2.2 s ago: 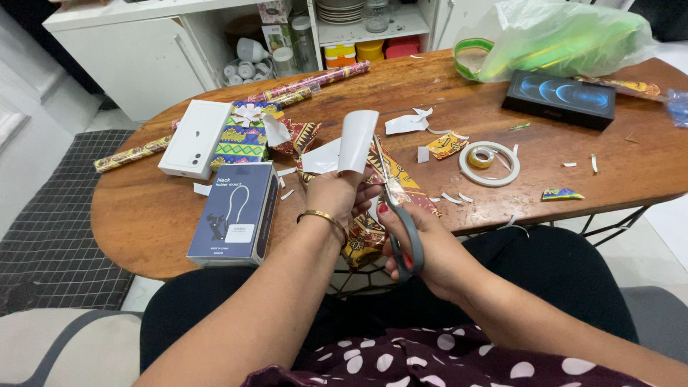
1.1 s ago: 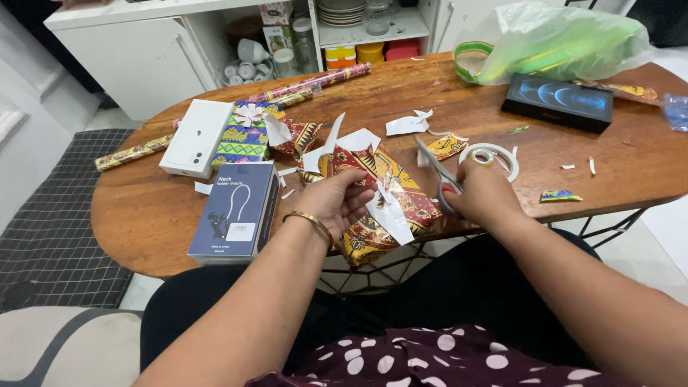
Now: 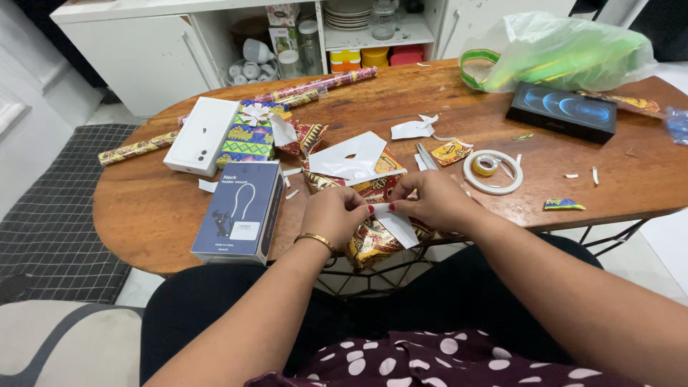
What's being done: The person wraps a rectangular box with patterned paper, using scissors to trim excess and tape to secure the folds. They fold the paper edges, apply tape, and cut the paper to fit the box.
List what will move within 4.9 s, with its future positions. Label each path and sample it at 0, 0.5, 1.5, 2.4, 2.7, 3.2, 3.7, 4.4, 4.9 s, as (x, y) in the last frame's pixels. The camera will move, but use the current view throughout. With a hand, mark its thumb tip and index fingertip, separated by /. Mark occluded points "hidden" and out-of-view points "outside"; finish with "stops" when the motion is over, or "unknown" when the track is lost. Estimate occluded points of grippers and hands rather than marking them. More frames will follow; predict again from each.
grey and red scissors: (432, 167) (432, 167) (432, 167) (432, 167) (432, 167) (432, 167) (432, 167) (432, 167) (443, 188)
piece of patterned wrapping paper: (376, 189) (377, 192) (387, 194) (366, 184) (326, 142) (358, 232) (342, 225) (342, 225) (313, 169)
left hand: (369, 210)/(362, 210) (365, 213)/(354, 216) (365, 216)/(353, 216) (367, 206)/(353, 202) (315, 139)/(315, 138) (331, 212)/(329, 205) (323, 200)/(317, 200) (326, 200)/(319, 198) (299, 162)/(301, 149)
right hand: (397, 210)/(399, 204) (397, 210)/(398, 208) (406, 211)/(406, 198) (395, 195)/(392, 183) (410, 152)/(409, 145) (370, 232)/(381, 206) (376, 226)/(350, 200) (368, 220)/(347, 197) (450, 213)/(458, 191)

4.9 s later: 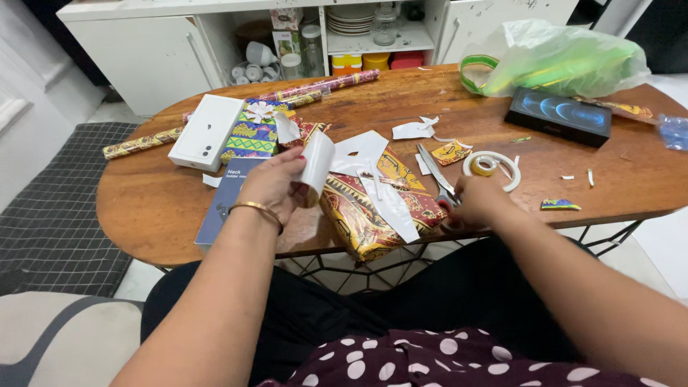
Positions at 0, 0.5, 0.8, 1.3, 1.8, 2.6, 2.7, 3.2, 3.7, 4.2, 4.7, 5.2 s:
grey and red scissors: (444, 186) (459, 170) (459, 185) (438, 216) (435, 211) (421, 206) (421, 206) (426, 203) (439, 194) (470, 165) (402, 201) (414, 202)
piece of patterned wrapping paper: (316, 167) (338, 142) (354, 140) (360, 128) (360, 139) (371, 150) (372, 150) (381, 161) (383, 169) (363, 141) (369, 141) (380, 158)
red and yellow paper offcut: hidden hidden hidden hidden hidden hidden (404, 159) (412, 160) (448, 174) (449, 197) stops
left hand: (303, 160)/(304, 147) (336, 142)/(336, 139) (349, 144)/(350, 137) (357, 130)/(355, 124) (354, 140)/(360, 131) (365, 157)/(368, 145) (367, 157)/(368, 146) (378, 168)/(378, 161) (381, 172)/(381, 163) (363, 151)/(354, 149) (372, 149)/(369, 146) (366, 149)/(370, 156)
right hand: (450, 213)/(458, 192) (460, 183)/(454, 170) (450, 196)/(440, 194) (471, 222)/(409, 249) (453, 220)/(407, 242) (418, 215)/(401, 223) (416, 215)/(403, 225) (418, 211)/(408, 223) (429, 195)/(422, 209) (455, 168)/(454, 181) (412, 217)/(389, 231) (420, 211)/(407, 217)

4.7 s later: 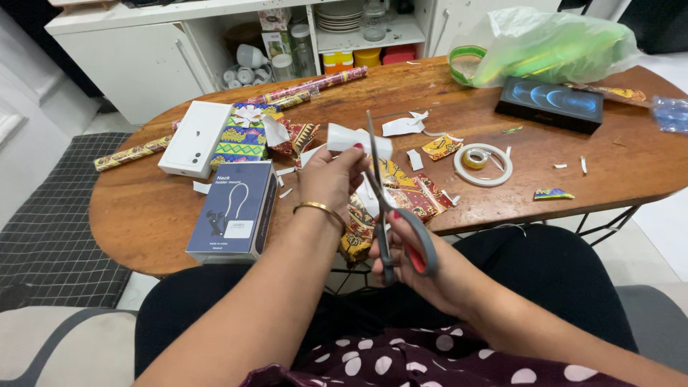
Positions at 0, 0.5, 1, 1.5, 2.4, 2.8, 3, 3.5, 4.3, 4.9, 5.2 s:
grey and red scissors: (384, 202) (397, 202) (397, 211) (396, 218) (399, 212) (426, 181) (442, 179) stops
piece of patterned wrapping paper: (355, 141) (367, 157) (367, 163) (361, 165) (367, 169) (342, 170) (310, 176) (302, 183) (340, 207) stops
curled paper offcut: hidden hidden hidden (386, 158) (394, 161) hidden hidden hidden (419, 190) stops
left hand: (358, 148)/(355, 146) (352, 149)/(356, 155) (357, 152)/(353, 159) (355, 154)/(351, 159) (369, 171)/(354, 146) (341, 166)/(334, 157) (308, 170)/(306, 163) (298, 176)/(296, 168) (337, 211)/(334, 206) (338, 214)/(329, 217) (338, 214)/(329, 217)
right hand: (398, 216)/(377, 231) (406, 210)/(395, 216) (410, 220)/(396, 236) (405, 229)/(396, 235) (405, 228)/(396, 231) (428, 202)/(441, 187) (450, 195)/(458, 182) (373, 199)/(371, 169) (353, 207)/(355, 205) (351, 209)/(361, 208) (353, 211)/(361, 209)

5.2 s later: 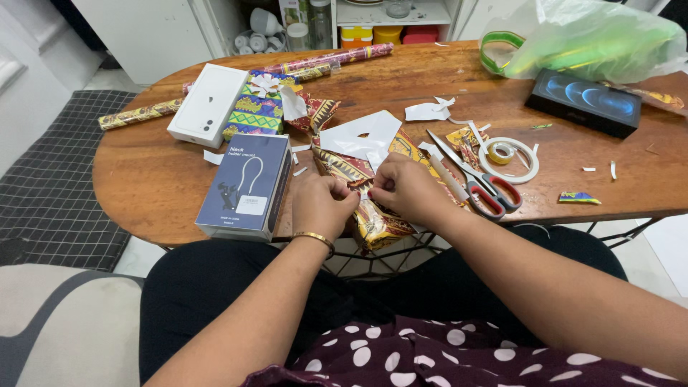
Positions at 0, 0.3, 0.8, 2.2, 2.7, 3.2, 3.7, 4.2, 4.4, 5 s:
left hand: (356, 195)/(346, 197) (350, 195)/(342, 190) (356, 198)/(352, 196) (351, 190)/(346, 189) (347, 184)/(340, 187) (353, 185)/(347, 185) (346, 182)/(338, 182) (352, 195)/(350, 179) stops
right hand: (372, 194)/(381, 192) (379, 193)/(379, 186) (372, 199)/(374, 194) (370, 188)/(376, 186) (372, 184)/(376, 178) (370, 184)/(373, 179) (372, 177)/(372, 177) (364, 194)/(359, 173) stops

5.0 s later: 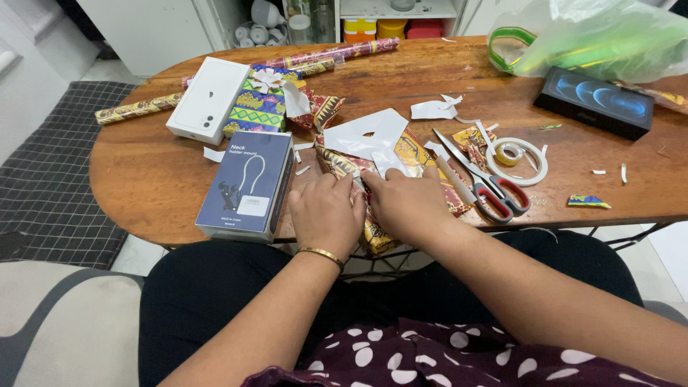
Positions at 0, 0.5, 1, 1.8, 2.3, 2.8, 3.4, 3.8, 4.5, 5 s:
small yellowish tape roll: (509, 154) (509, 154) (509, 154) (509, 154) (509, 154) (509, 154) (509, 154) (500, 142) (485, 123) (423, 160)
left hand: (359, 197)/(351, 179) (360, 196)/(352, 181) (359, 197)/(353, 181) (356, 200)/(351, 186) (360, 205)/(356, 186) (362, 207)/(355, 185) (364, 204)/(360, 182) (355, 207)/(348, 182) (352, 173)/(349, 162) (419, 159)/(414, 146)
right hand: (372, 197)/(368, 175) (373, 197)/(373, 180) (373, 196)/(370, 181) (373, 199)/(369, 183) (373, 201)/(364, 179) (374, 203)/(364, 176) (375, 203)/(369, 175) (493, 148)/(493, 145) (484, 130)/(494, 129) (429, 171)/(431, 171)

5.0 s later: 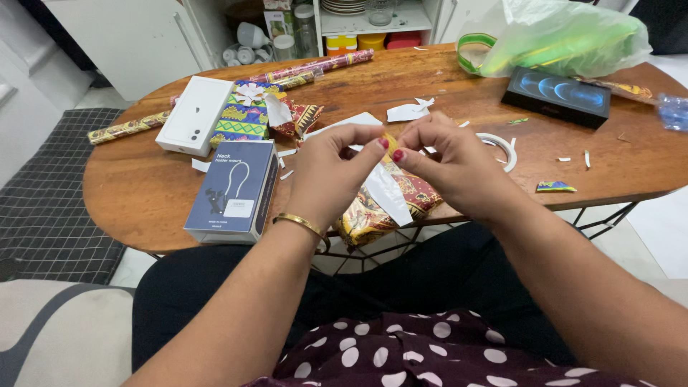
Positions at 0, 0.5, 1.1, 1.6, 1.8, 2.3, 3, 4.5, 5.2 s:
small yellowish tape roll: (390, 146) (440, 163) (461, 154) (477, 147) (477, 147) (477, 147) hidden hidden hidden
large white tape roll: (493, 154) (493, 154) (493, 154) (474, 146) (478, 148) (492, 116) (373, 136) (455, 172) (473, 151)
left hand: (386, 145)/(382, 134) (379, 177)/(374, 169) (353, 173)/(352, 167) (358, 174)/(356, 169) (365, 177)/(363, 173) (367, 169)/(364, 168) (376, 149)/(363, 136) (326, 145)/(326, 139) (357, 156)/(348, 147)
right hand: (396, 155)/(400, 157) (439, 139)/(435, 156) (478, 152)/(478, 150) (472, 168)/(476, 168) (483, 169)/(477, 166) (495, 129)/(497, 133) (388, 168)/(394, 168) (440, 157)/(445, 109) (365, 151)/(368, 154)

